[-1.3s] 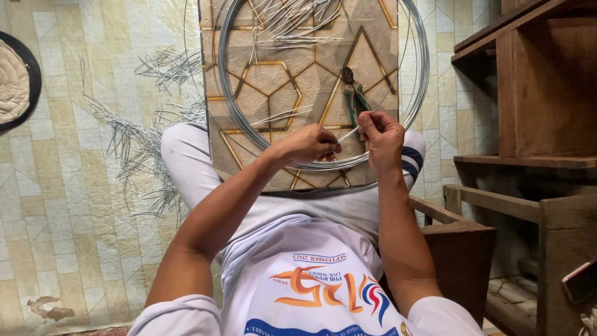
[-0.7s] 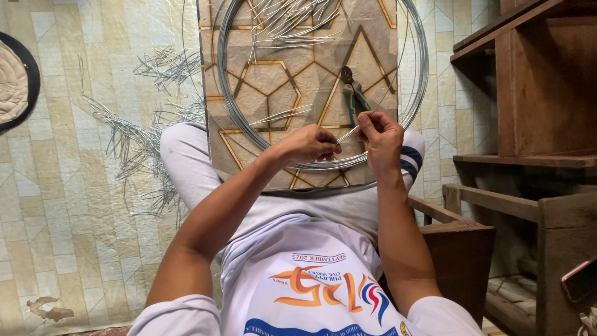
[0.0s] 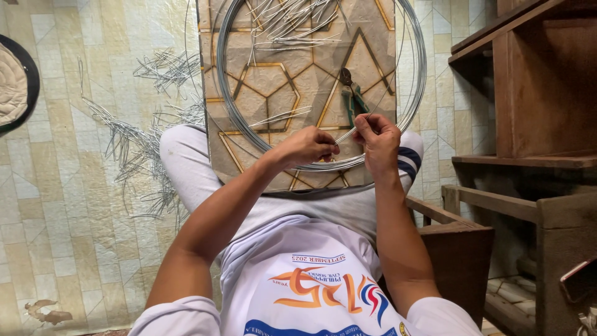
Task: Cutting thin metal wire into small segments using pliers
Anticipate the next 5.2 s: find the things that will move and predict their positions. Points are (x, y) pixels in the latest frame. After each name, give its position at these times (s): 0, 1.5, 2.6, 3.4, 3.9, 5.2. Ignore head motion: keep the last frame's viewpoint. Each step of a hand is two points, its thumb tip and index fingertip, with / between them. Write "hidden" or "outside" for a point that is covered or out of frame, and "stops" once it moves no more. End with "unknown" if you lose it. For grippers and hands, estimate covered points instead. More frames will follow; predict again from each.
coil of silver wire: (322, 69) (322, 70) (321, 68) (324, 72) (327, 71) (332, 81)
short silver wire segment: hidden hidden hidden (334, 137) (312, 126) (287, 72)
left hand: (334, 146)/(338, 154) (321, 159)/(325, 160) (320, 163)/(338, 148) (333, 150)/(340, 154) (311, 138)/(313, 139) (290, 95)/(296, 92)
right hand: (357, 116)/(359, 116) (347, 141)/(345, 139) (346, 144)/(347, 143) (346, 146)/(353, 146) (350, 147)/(345, 136) (346, 136)/(342, 131)

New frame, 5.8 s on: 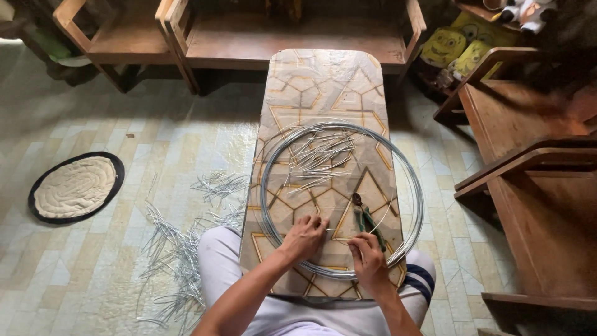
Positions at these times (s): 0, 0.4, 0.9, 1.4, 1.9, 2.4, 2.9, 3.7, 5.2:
coil of silver wire: (341, 201) (338, 193) stops
left hand: (321, 234)/(327, 217) (341, 241)/(344, 229) (338, 242)/(341, 242) (346, 265)/(349, 263) (350, 261)/(350, 258) (344, 254)/(341, 255) (343, 256)/(338, 255) (342, 258)/(342, 257) (343, 257)/(344, 260)
right hand: (353, 246)/(351, 242) (345, 233)/(347, 230) (368, 222)/(386, 212) (371, 225)/(372, 221) (380, 225)/(371, 222) (357, 239)/(363, 227) (350, 242)/(360, 228) (363, 222)/(363, 224) (365, 222)/(365, 226)

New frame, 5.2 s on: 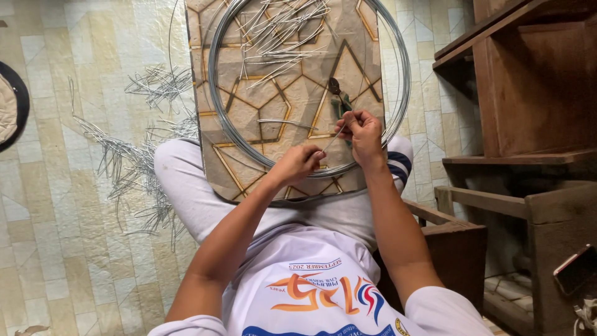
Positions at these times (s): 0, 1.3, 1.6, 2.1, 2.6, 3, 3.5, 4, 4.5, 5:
left hand: (323, 155)/(325, 157) (333, 150)/(333, 143) (330, 148)/(329, 145) (331, 148)/(328, 146) (329, 150)/(327, 150) (326, 153)/(324, 154) (335, 147)/(335, 141) (336, 147)/(337, 143) (342, 144)/(341, 137) (342, 140)/(336, 140)

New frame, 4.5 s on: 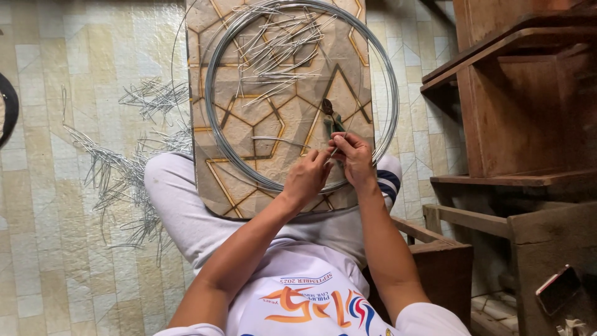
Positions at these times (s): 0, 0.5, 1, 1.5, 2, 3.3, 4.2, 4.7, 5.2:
left hand: (332, 162)/(331, 156) (332, 158)/(327, 158) (323, 164)/(319, 161) (325, 165)/(321, 164) (314, 170)/(312, 165) (303, 171)/(300, 174) (315, 168)/(315, 170) (329, 166)/(317, 164) (325, 162)/(316, 165)

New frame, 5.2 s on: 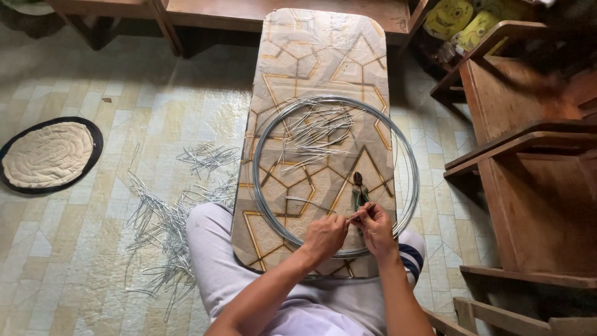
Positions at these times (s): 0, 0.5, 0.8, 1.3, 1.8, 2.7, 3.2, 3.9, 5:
coil of silver wire: (336, 175) (336, 174) (333, 174) (329, 174) (327, 174) (325, 168) stops
green-handled cutting pliers: (359, 192) (359, 192) (359, 192) (357, 198) (367, 202) (351, 240) (349, 238) stops
left hand: (349, 225)/(340, 227) (333, 223)/(335, 223) (323, 223)/(324, 221) (320, 221)/(320, 219) (314, 221)/(317, 218) (321, 220)/(317, 220) (320, 219)/(316, 220) (320, 220)/(316, 220) (323, 222)/(321, 216)
right hand: (361, 209)/(363, 207) (349, 216)/(353, 215) (334, 217)/(338, 218) (351, 220)/(363, 213) (374, 212)/(375, 224) (352, 262)/(357, 260) (354, 258)/(355, 256) (350, 255)/(356, 257) (332, 246)/(347, 250)

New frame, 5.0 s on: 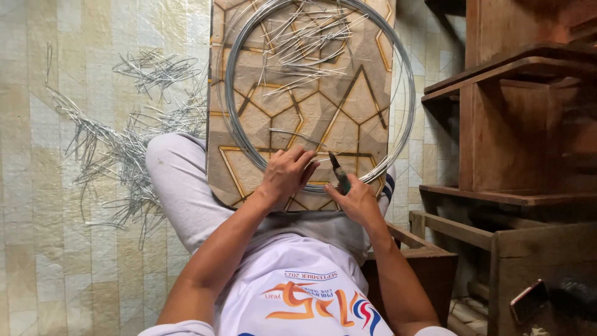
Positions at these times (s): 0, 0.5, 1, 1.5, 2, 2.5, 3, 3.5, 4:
coil of silver wire: (320, 93) (326, 92) (330, 92) (330, 95) (329, 98) (330, 97) (331, 96) (327, 97) (341, 96)
green-handled cutting pliers: (340, 176) (345, 179) (343, 180) (364, 181) (373, 123) stops
short silver wire segment: hidden hidden (325, 163) (319, 153) (316, 157) (351, 103) (339, 82) stops
left hand: (317, 162)/(315, 155) (346, 158)/(348, 151) (348, 158)/(345, 156) (336, 153)/(334, 151) (331, 173)/(328, 169) (361, 121)/(359, 114) (348, 191)/(351, 179) (346, 190)/(340, 190) (273, 173)/(278, 174)
right hand: (324, 185)/(338, 188) (328, 184)/(341, 187) (334, 181)/(344, 188) (357, 191)/(360, 185) (386, 116)/(385, 113) (394, 126)/(381, 127) (404, 123)/(402, 121) (412, 111)/(410, 110) (387, 167)/(386, 166)

